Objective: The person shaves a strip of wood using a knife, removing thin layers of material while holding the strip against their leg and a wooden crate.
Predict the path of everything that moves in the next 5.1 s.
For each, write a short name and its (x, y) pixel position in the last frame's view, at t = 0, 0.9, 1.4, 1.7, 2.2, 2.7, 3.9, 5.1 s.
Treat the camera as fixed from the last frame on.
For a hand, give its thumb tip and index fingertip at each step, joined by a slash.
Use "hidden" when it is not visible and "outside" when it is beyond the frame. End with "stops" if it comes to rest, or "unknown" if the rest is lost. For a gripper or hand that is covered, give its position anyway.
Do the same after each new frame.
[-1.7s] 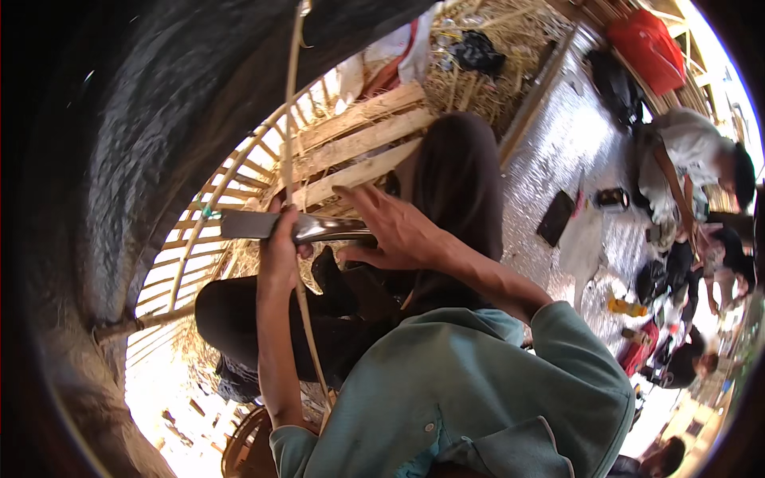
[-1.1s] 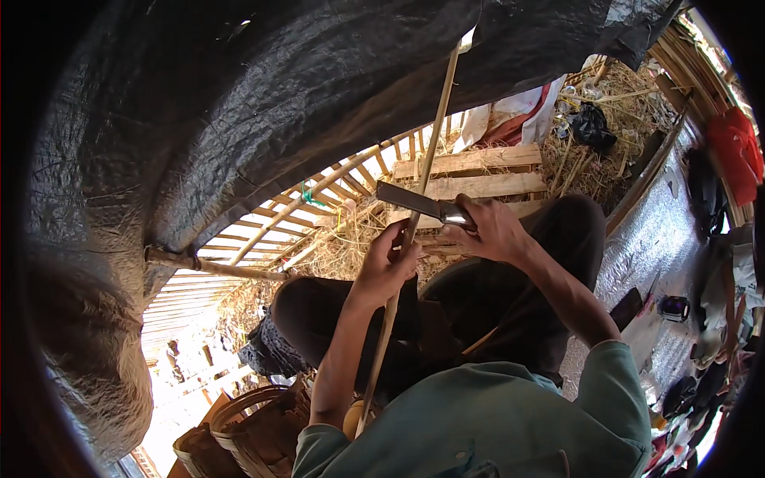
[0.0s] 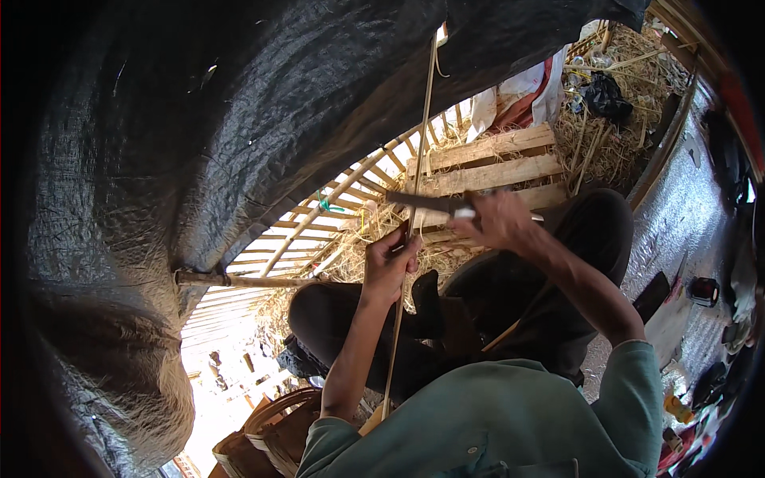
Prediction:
metal-handled knife: (454, 208) (469, 171) (467, 171) (453, 219) (444, 227) (443, 181) (453, 110) (431, 207)
long bamboo strip: (410, 229) (408, 227) (408, 227) (410, 228) (403, 236) (396, 223) (400, 211) (388, 227)
left hand: (420, 236)/(419, 225) (422, 232)/(419, 218) (419, 234)/(420, 223) (418, 227)/(419, 221) (408, 225)/(413, 223) (402, 224)/(409, 213) (404, 218)/(412, 202) (389, 221)/(396, 225)
right hand: (452, 220)/(474, 204) (457, 181)/(478, 180) (457, 179)/(478, 178) (450, 232)/(468, 208) (443, 241)/(453, 209) (438, 195)/(459, 182) (440, 121)/(463, 123) (429, 229)/(416, 185)

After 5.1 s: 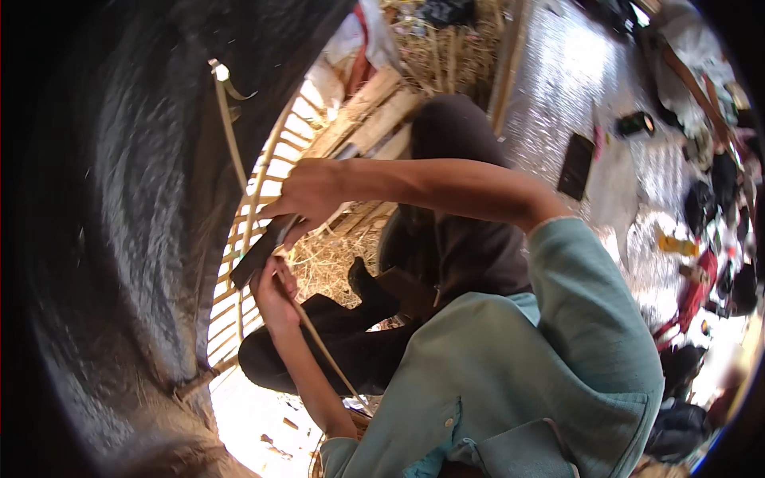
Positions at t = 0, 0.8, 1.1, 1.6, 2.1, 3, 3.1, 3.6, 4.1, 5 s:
metal-handled knife: (286, 225) (282, 117) (272, 96) (271, 131) (308, 237) (315, 238) (316, 239) (307, 251) (309, 250) (312, 244)
long bamboo strip: (270, 261) (293, 248) (294, 241) (299, 233) (298, 240) (300, 242) (299, 241) (286, 247) (284, 241) (301, 244)
left hand: (268, 256)/(276, 254) (282, 241)/(299, 228) (288, 245)/(311, 237) (288, 233)/(310, 235) (284, 226)/(300, 222) (292, 227)/(302, 228) (294, 234)/(301, 234) (283, 243)/(284, 232) (282, 241)/(284, 231) (294, 232)/(301, 229)
right hand: (294, 245)/(263, 215) (269, 129)/(290, 117) (264, 105)/(288, 88) (259, 137)/(284, 130) (308, 252)/(305, 217) (327, 260)/(305, 217) (317, 234)/(299, 192) (561, 163)/(597, 179) (563, 159)/(596, 165) (337, 263)/(313, 226)

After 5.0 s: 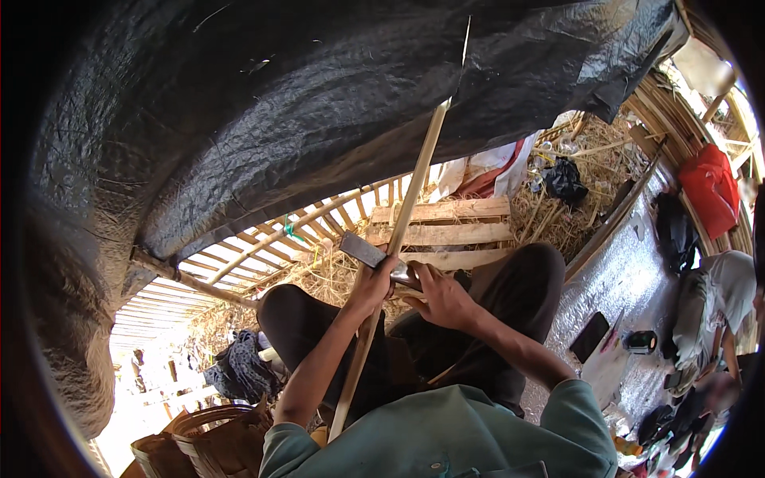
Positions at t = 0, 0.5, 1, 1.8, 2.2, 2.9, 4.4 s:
metal-handled knife: (399, 270) (423, 249) (440, 213) (451, 196) (447, 204) (428, 228) (416, 218)
long bamboo strip: (387, 263) (399, 262) (403, 257) (406, 254) (405, 252) (399, 255) (400, 256)
left hand: (394, 251)/(396, 254) (410, 250)/(416, 260) (394, 252)/(407, 269) (404, 264)/(406, 275) (402, 264)/(404, 275) (398, 267)/(401, 274) (396, 240)/(393, 237)
right hand: (407, 297)/(414, 259) (427, 260)/(438, 238) (440, 223)/(449, 207) (455, 191)/(465, 185) (453, 212)/(464, 199) (433, 238)/(450, 216) (425, 231)/(433, 202)

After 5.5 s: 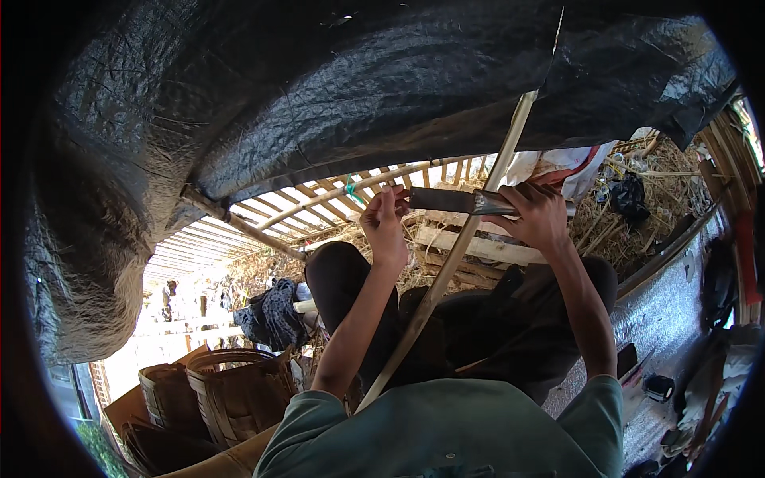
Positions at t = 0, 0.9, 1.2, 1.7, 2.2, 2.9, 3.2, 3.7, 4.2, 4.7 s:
metal-handled knife: (480, 203) (474, 221) (479, 211) (480, 211) (486, 195) (491, 188) (498, 176) (482, 234) (490, 225) (511, 186)
left hand: (390, 184)/(401, 184) (425, 200)/(422, 193) (404, 185)/(406, 182) (402, 187)/(406, 193) (404, 188)/(415, 186) (427, 198)/(432, 206) (440, 215)/(441, 215) (465, 237)/(467, 250) (460, 235)/(459, 246) (459, 222)/(456, 234)
right hand: (488, 214)/(503, 188) (482, 230)/(493, 203) (488, 222)/(502, 194) (487, 222)/(501, 193) (494, 209)/(508, 186) (497, 201)/(512, 183) (503, 190)/(516, 183) (483, 239)/(501, 228) (490, 224)/(507, 209) (498, 196)/(515, 187)

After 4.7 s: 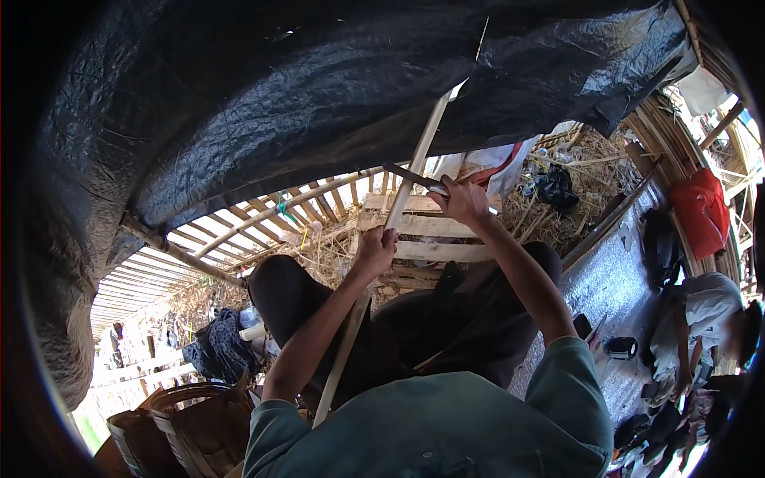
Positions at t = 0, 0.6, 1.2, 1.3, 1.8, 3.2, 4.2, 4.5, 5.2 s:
metal-handled knife: (435, 186) (419, 209) (442, 185) (476, 131) (442, 156) (433, 169) (462, 176) (449, 179) (432, 164)
long bamboo strip: (385, 244) (381, 247) (397, 237) (399, 237) (391, 235) (420, 202) (412, 249) (416, 246) (415, 240)
left hand: (389, 226)/(388, 239) (389, 234)/(389, 245) (396, 246)/(395, 257) (399, 248)/(398, 259) (394, 237)/(402, 246) (412, 182)/(416, 196) (388, 341)/(396, 360) (394, 369)/(399, 383) (401, 318)/(400, 336)
right hand: (423, 197)/(438, 187) (421, 210)/(431, 194) (438, 181)/(449, 165) (460, 142)/(473, 143) (437, 159)/(451, 158) (438, 180)/(454, 180) (463, 184)/(473, 185) (449, 184)/(459, 186) (435, 170)/(447, 176)

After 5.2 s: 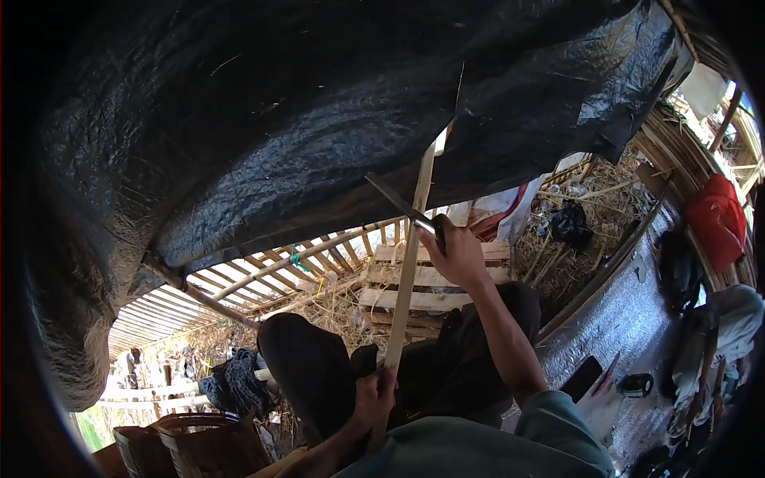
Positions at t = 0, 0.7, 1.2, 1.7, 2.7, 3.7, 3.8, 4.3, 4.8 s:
metal-handled knife: (421, 221) (456, 221) (476, 192) (470, 193) (476, 173) (432, 242) (432, 240) (441, 236) (428, 253)
long bamboo strip: (404, 295) (394, 285) (405, 282) (412, 277) (400, 276) (395, 278) (392, 277) (394, 275) (400, 270)
left hand: (394, 367)/(393, 384) (398, 273)/(401, 295) (406, 274)/(412, 290) (404, 297)/(409, 308) (402, 291)/(397, 295) (393, 290)/(389, 287) (389, 288)/(388, 283) (391, 291)/(393, 292) (394, 292)/(394, 298)
right hand: (421, 227)/(437, 231) (453, 228)/(466, 230) (488, 191)/(463, 200) (484, 188)/(456, 201) (468, 172)/(481, 177) (434, 252)/(445, 232) (434, 251)/(446, 231) (438, 235)/(450, 222) (431, 260)/(441, 238)

